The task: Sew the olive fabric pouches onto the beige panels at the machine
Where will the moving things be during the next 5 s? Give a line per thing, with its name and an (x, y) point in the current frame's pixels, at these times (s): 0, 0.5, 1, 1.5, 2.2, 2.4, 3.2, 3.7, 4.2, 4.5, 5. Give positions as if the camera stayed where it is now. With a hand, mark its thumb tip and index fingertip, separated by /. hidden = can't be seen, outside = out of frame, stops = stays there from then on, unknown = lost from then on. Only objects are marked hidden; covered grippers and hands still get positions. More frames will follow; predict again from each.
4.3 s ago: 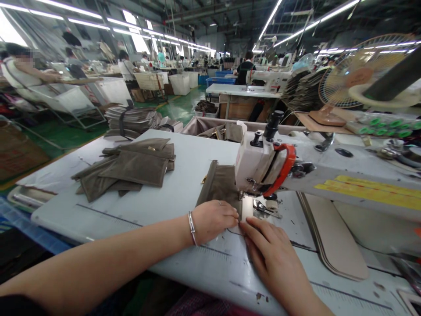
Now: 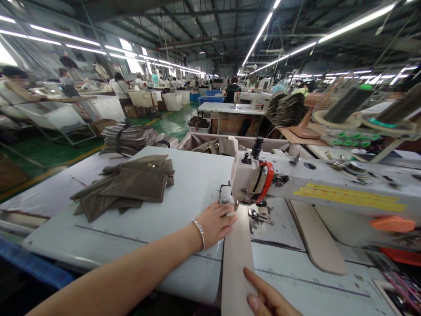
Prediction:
olive fabric pouch: (137, 184) (137, 184) (161, 198) (191, 253) (215, 260) (214, 260) (216, 256) (217, 237) (218, 222) (219, 212) (218, 197)
beige panel: (237, 262) (238, 262) (238, 262) (238, 262) (249, 268) (248, 267) (246, 274) (246, 261) (243, 244) (243, 228) (243, 217)
left hand: (232, 230)/(238, 219) (191, 210)/(203, 197) (182, 207)/(186, 199) (216, 206)/(218, 208) (233, 209)/(232, 212) (233, 207)/(231, 210) (237, 226)/(241, 215) (227, 305)/(241, 293) (231, 276)/(241, 271) (230, 262)/(242, 255) (234, 236)/(238, 234)

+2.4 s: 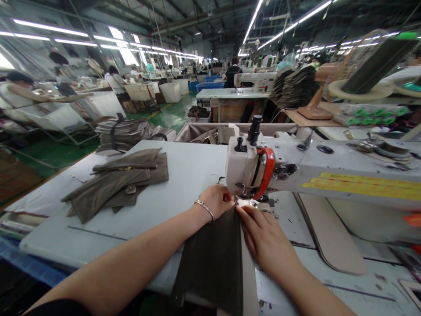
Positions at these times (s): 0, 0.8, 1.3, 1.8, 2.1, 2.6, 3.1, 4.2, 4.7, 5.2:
olive fabric pouch: (212, 259) (212, 257) (212, 238) (212, 221) (214, 208) (213, 192) (214, 180) (214, 177) (214, 173) hidden
beige panel: (249, 268) (247, 274) (246, 261) (243, 242) (244, 224) (243, 212) (247, 206) (245, 204) hidden hidden
beige panel: (332, 233) (332, 233) (332, 233) (332, 233) (332, 233) (332, 233) (332, 233) (332, 233) (329, 223) (333, 235)
left hand: (232, 202)/(231, 205) (236, 222)/(240, 210) (224, 314)/(240, 299) (228, 280)/(240, 274) (228, 264)/(242, 255) (233, 234)/(238, 230) (233, 214)/(236, 213) (229, 207)/(235, 209) (224, 199)/(224, 196) (227, 201)/(232, 194)
right hand: (247, 229)/(238, 208) (248, 230)/(238, 213) (252, 253)/(239, 234) (251, 251)/(239, 234) (252, 251)/(240, 233) (250, 246)/(240, 228) (246, 226)/(238, 209) (246, 223)/(238, 208) (319, 242)/(312, 228) (350, 246)/(345, 232)

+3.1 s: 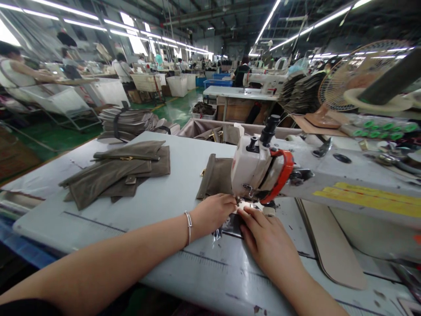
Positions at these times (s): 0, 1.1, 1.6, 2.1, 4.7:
olive fabric pouch: (132, 152) (132, 152) (132, 152) (132, 152) (186, 207)
beige panel: (332, 244) (332, 244) (329, 232) (332, 244) hidden
left hand: (233, 215)/(236, 214) (230, 208)/(236, 210) (225, 199)/(226, 196) (228, 202)/(234, 194) (157, 220)/(173, 221)
right hand: (246, 228)/(239, 211) (247, 225)/(240, 210) (320, 252)/(313, 237) (351, 260)/(346, 244) unknown

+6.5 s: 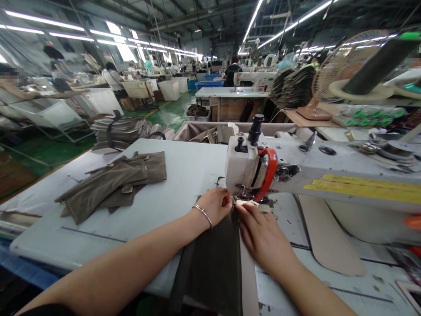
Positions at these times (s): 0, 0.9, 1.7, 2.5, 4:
olive fabric pouch: (212, 261) (213, 256) (211, 230) (214, 204) (213, 177)
beige panel: (249, 268) (247, 270) (243, 264) (242, 220) (248, 207)
left hand: (229, 204)/(229, 206) (232, 218)/(235, 209) (222, 294)/(236, 286) (231, 251)/(238, 248) (231, 207)/(235, 208)
right hand: (243, 225)/(238, 207) (244, 227)/(236, 211) (245, 250)/(236, 231) (248, 246)/(238, 229) (244, 221)/(237, 207)

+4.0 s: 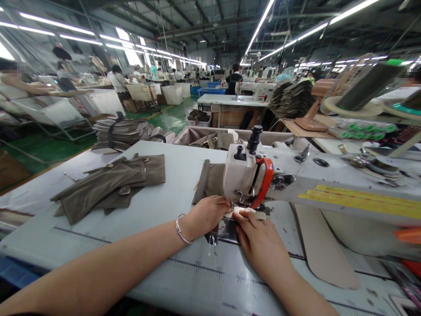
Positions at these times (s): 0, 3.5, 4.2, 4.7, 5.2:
olive fabric pouch: (93, 192) (88, 191) (163, 272) (200, 271) (205, 269)
beige panel: (326, 246) (232, 256) (232, 272) (240, 275) (242, 276)
left hand: (228, 213)/(232, 214) (129, 189)/(142, 172) (197, 211)/(196, 210) (228, 212)/(227, 214) (228, 205)/(229, 208)
right hand: (241, 228)/(234, 213) (248, 265)/(238, 250) (239, 233)/(232, 219) (239, 234)/(234, 216) (240, 234)/(234, 216)

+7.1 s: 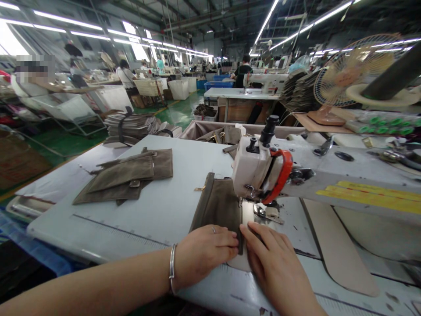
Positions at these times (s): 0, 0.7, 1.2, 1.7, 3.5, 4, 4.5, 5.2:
olive fabric pouch: (217, 209) (219, 185) (219, 175) (218, 176) hidden hidden hidden hidden
beige panel: (247, 226) (247, 211) (251, 208) (251, 207) hidden hidden hidden hidden
olive fabric pouch: (122, 173) (122, 173) (122, 173) (122, 173) (122, 173) (122, 173) (123, 173) (207, 261)
beige panel: (339, 246) (339, 246) (339, 246) (339, 246) (237, 263) hidden hidden (248, 277)
left hand: (233, 261)/(242, 254) (235, 222)/(241, 220) (235, 205)/(240, 207) (232, 205)/(239, 207) (236, 229)/(242, 209) (203, 195)/(209, 189) (160, 174)/(166, 165) (230, 206)/(233, 207)
right hand: (252, 247)/(242, 228) (249, 241)/(241, 223) (247, 226)/(242, 209) (249, 226)/(242, 210) unknown

